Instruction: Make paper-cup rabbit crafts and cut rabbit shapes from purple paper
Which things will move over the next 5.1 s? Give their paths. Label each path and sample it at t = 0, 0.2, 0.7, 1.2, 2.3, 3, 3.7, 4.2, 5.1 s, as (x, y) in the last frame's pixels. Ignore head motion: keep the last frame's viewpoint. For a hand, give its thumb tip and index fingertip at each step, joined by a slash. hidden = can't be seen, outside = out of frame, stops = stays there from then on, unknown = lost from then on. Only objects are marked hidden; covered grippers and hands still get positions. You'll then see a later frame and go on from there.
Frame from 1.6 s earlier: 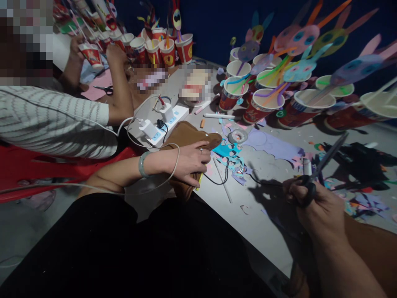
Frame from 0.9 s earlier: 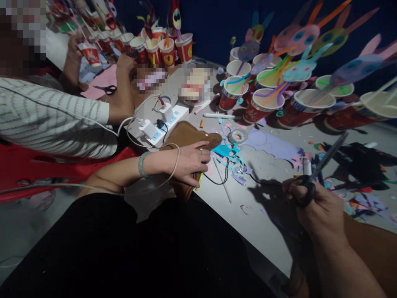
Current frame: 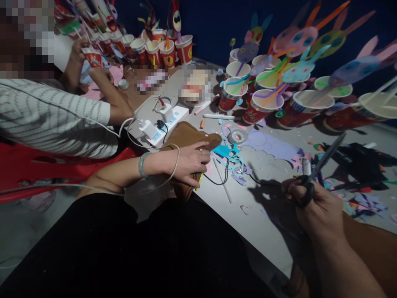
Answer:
black-handled scissors: (313, 175) (314, 174) (314, 173) (314, 174) (314, 174) (313, 173) (313, 174) (314, 173) (343, 182)
left hand: (200, 187)/(201, 174) (200, 187)/(199, 174) (199, 187)/(199, 174) (200, 188)/(199, 174) (200, 187)/(202, 172) (210, 166)/(208, 164) (214, 160)/(209, 165) (216, 163)/(210, 165) (309, 181)/(294, 182)
right hand: (286, 183)/(289, 193) (286, 183)/(289, 193) (288, 184)/(289, 192) (287, 184)/(288, 192) (286, 184)/(289, 191) (285, 184)/(288, 192) (286, 183)/(289, 191) (285, 183)/(288, 191) (297, 185)/(300, 185)

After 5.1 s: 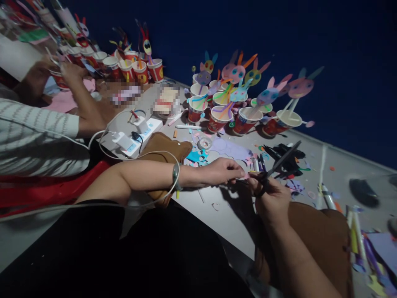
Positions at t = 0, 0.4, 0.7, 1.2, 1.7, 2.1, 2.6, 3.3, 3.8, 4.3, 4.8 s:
black-handled scissors: (270, 172) (271, 171) (266, 172) (262, 172) (264, 170) (263, 170) (263, 170) (248, 174) stops
small pink paper piece: (246, 176) (246, 177) (244, 176) (244, 177) (244, 176) (244, 176) (244, 172) (243, 162) stops
left hand: (251, 174)/(244, 176) (246, 174)/(243, 176) (248, 179)/(243, 177) (246, 177)/(241, 176) (247, 180)/(242, 177) (249, 176)/(242, 178) (249, 173)/(241, 173) (248, 161)/(239, 162) stops
right hand: (245, 179)/(248, 178) (244, 176)/(249, 178) (242, 177)/(249, 181) (239, 179)/(246, 182) (241, 177)/(248, 182) (239, 178)/(246, 182) (244, 180)/(250, 184) (238, 190)/(245, 193) stops

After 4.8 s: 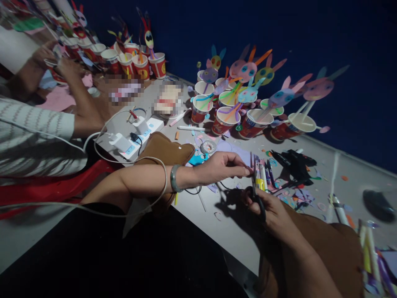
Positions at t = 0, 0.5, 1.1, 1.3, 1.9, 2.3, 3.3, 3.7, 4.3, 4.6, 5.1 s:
black-handled scissors: (254, 185) (254, 185) (253, 184) (253, 184) (253, 184) (253, 183) (252, 185) (259, 183) (271, 181) (272, 181) (329, 196)
small pink paper piece: (251, 172) (251, 172) (250, 171) (249, 170) (250, 170) (249, 168) (244, 165) (241, 155) hidden hidden hidden
left hand: (254, 172)/(245, 170) (254, 172)/(245, 171) (254, 171)/(245, 169) (254, 172)/(245, 168) (255, 172)/(245, 168) (253, 170)/(243, 167) (251, 166)/(241, 164) (242, 156)/(234, 157) (186, 180)/(183, 180) (188, 175)/(187, 180) (178, 203)/(179, 195)

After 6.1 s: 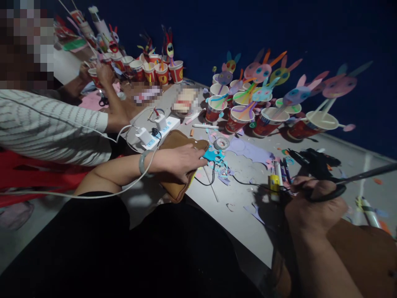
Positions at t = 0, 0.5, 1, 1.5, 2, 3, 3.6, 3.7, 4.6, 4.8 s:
black-handled scissors: (343, 182) (338, 179) (344, 179) (336, 176) (323, 176) (333, 174) (297, 172) stops
purple paper sheet: (248, 150) (248, 150) (266, 154) (264, 153) (292, 144) (300, 109) (301, 118) (300, 118) (292, 122) (292, 122)
left hand: (189, 179)/(200, 169) (202, 174)/(206, 175) (252, 146)/(253, 149) (250, 145)/(250, 147) (273, 149)/(267, 147) (296, 140)/(280, 142) (298, 152)/(284, 155) (298, 154)/(285, 157) (295, 157)/(285, 159) (295, 155)/(284, 157)
right hand: (323, 175)/(305, 189) (315, 174)/(299, 187) (320, 176)/(302, 189) (313, 176)/(298, 188) (291, 175)/(285, 177) (299, 177)/(293, 173) (279, 180)/(276, 187) (283, 179)/(278, 187) stops

